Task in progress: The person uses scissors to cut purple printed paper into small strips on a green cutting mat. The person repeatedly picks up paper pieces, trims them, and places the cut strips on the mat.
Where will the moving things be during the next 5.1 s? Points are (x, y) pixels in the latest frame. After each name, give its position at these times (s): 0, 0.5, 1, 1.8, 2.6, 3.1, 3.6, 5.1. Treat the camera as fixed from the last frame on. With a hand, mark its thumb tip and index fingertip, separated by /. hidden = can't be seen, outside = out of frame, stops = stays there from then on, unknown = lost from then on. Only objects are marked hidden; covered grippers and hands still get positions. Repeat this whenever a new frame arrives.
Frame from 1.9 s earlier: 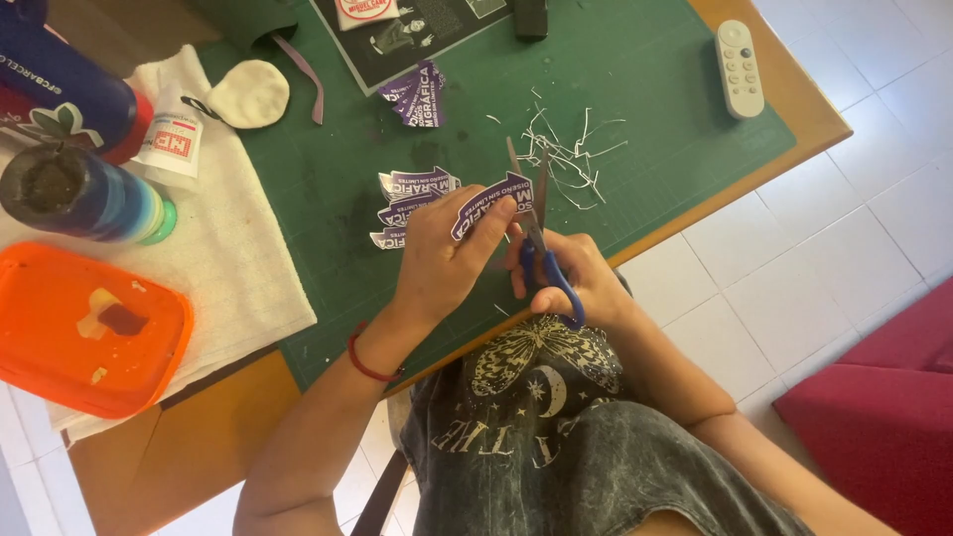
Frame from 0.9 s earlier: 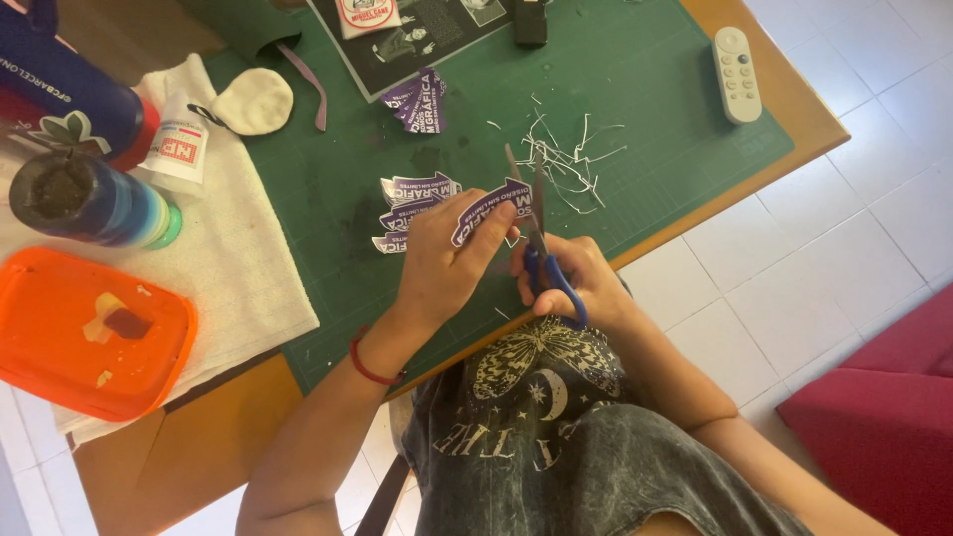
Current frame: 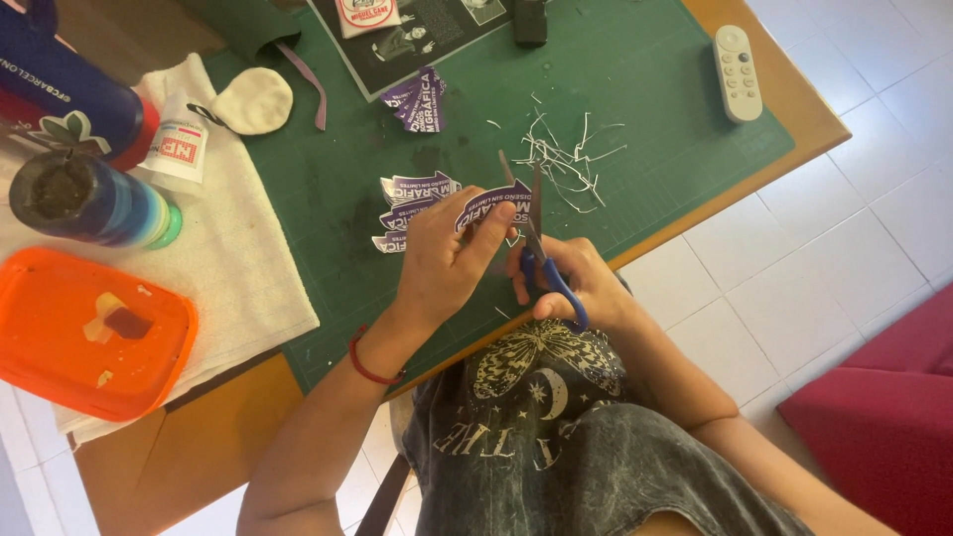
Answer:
purple printed sticker: (493, 203) (501, 217) (497, 212) (487, 209) (490, 214) (497, 218) (504, 224) (488, 202)
left hand: (508, 206)/(508, 237) (521, 214)/(517, 241) (517, 212)/(507, 246) (505, 204)/(508, 235) (515, 209)/(511, 240) (521, 213)/(518, 239) (528, 220)/(524, 245) (502, 206)/(502, 238)

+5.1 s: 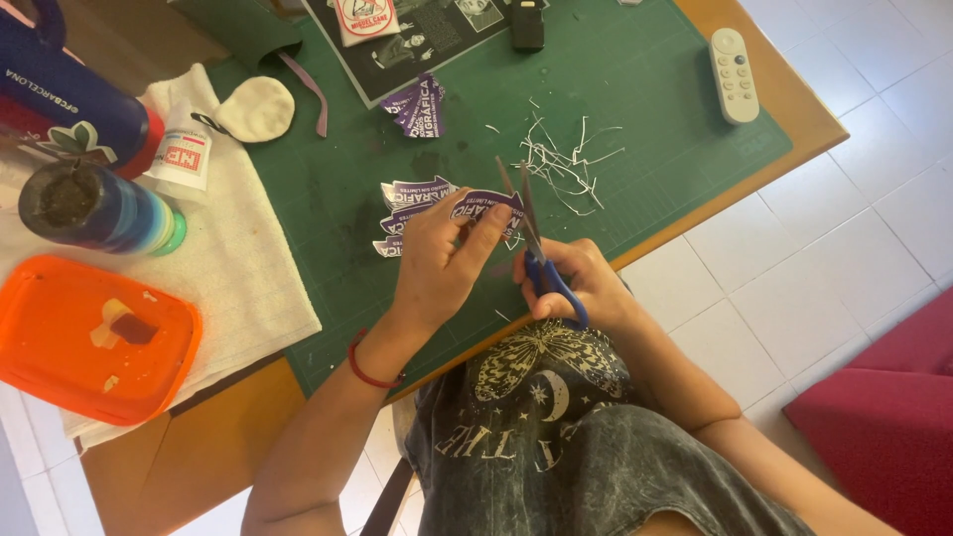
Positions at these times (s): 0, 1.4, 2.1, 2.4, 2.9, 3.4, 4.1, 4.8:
blue-handled scissors: (535, 250) (541, 231) (586, 211) (615, 206) (578, 210) (521, 255) stops
purple printed sticker: (487, 205) (487, 187) (532, 236) (568, 217) (518, 170) (510, 171) (529, 195) (530, 194)
left hand: (500, 210)/(500, 241) (488, 199)/(502, 217) (521, 249)/(523, 251) (534, 232)/(535, 245) (488, 199)/(494, 221) (476, 197)/(481, 224) (498, 211)/(480, 242) (497, 210)/(479, 244)
right hand: (531, 318)/(516, 286) (518, 278)/(524, 265) (547, 235)/(552, 229) (568, 220)/(572, 221) (542, 254)/(530, 228) (512, 328)/(501, 279) (513, 327)/(502, 283) (511, 326)/(507, 287)

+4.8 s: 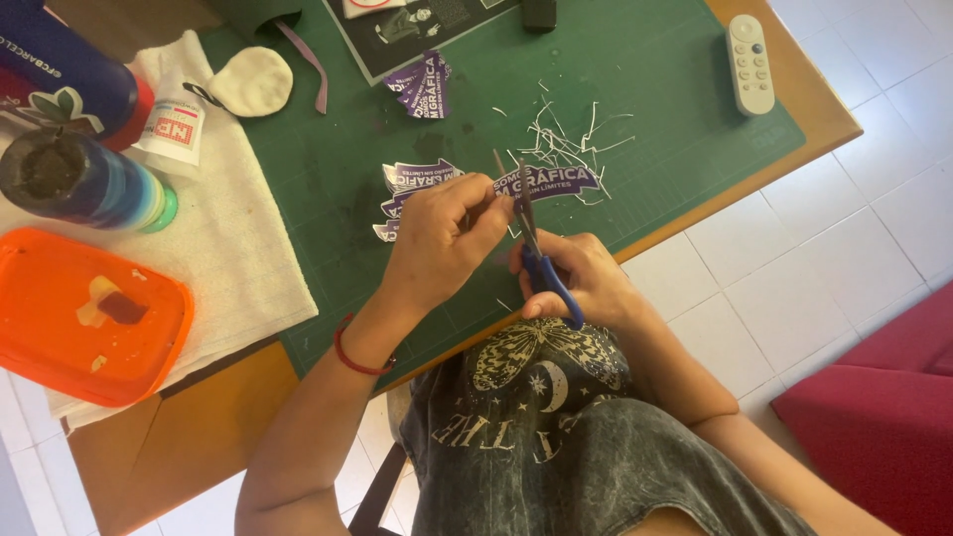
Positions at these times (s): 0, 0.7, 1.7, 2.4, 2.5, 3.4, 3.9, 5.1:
blue-handled scissors: (532, 246) (535, 243) (551, 241) (551, 236) (551, 237) (560, 233) (542, 237) (537, 242)
purple printed sticker: (543, 182) (544, 179) (528, 179) (542, 191) (542, 191) (549, 192) (520, 206) (503, 207)
left hand: (509, 197)/(488, 232) (510, 200)/(494, 234) (522, 198)/(510, 235) (534, 211)/(518, 244) (533, 211)/(519, 243) (544, 221)/(533, 238) (517, 192)/(521, 199) (499, 201)/(498, 216)
right hand: (519, 318)/(514, 277) (519, 309)/(517, 273) (540, 306)/(523, 269) (528, 295)/(529, 265) (530, 295)/(530, 265) (530, 278)/(537, 256) (513, 289)/(524, 263) (522, 306)/(517, 271)

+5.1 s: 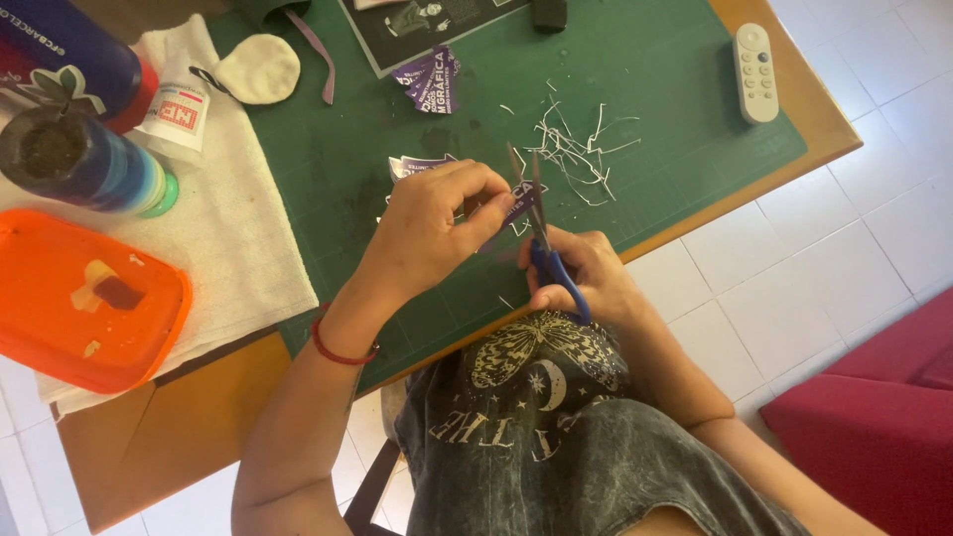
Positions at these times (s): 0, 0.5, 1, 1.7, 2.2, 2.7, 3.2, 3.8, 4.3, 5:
purple printed sticker: (511, 204) (507, 200) (522, 227) (538, 227) (532, 221) (511, 185) (500, 153) (501, 176) (497, 172) (489, 167)
left hand: (507, 198)/(505, 214) (504, 186)/(504, 205) (525, 204)/(525, 221) (533, 209)/(535, 226) (526, 203)/(531, 216) (498, 173)/(506, 178) (503, 174)/(492, 144) (504, 173)/(501, 216) (498, 169)/(495, 216) (491, 167)/(492, 211)
right hand: (525, 305)/(520, 270) (527, 308)/(528, 275) (537, 307)/(524, 274) (532, 300)/(529, 283) (526, 290)/(534, 276) (525, 280)/(532, 260) (527, 280)/(534, 261) (524, 289)/(523, 263) stops

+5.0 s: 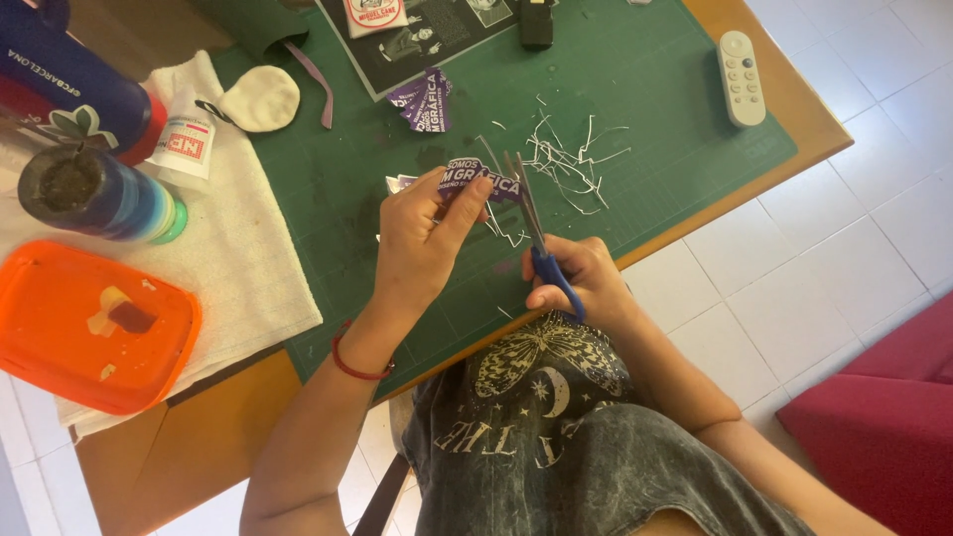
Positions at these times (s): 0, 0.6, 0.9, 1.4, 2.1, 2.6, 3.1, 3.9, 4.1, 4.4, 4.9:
purple printed sticker: (478, 180) (486, 171) (501, 178) (509, 187) (510, 186) (526, 171) (537, 177) (540, 184) (540, 184) (541, 185) (528, 186)
left hand: (480, 180)/(483, 223) (487, 187)/(491, 206) (496, 196)/(495, 213) (508, 200)/(501, 218) (505, 199)/(503, 211) (512, 207)/(511, 213) (505, 209)/(504, 220) (505, 208)/(501, 222) (505, 209)/(501, 222) (504, 209)/(499, 222) (524, 217)/(520, 230)
right hand: (522, 302)/(529, 279) (518, 307)/(526, 284) (513, 313)/(513, 282) (518, 312)/(509, 277) (521, 318)/(514, 284) (521, 316)/(516, 284) (521, 321)/(516, 287) (528, 323)/(516, 290) (527, 324)/(517, 293) (529, 326)/(521, 294) (539, 319)/(514, 283)

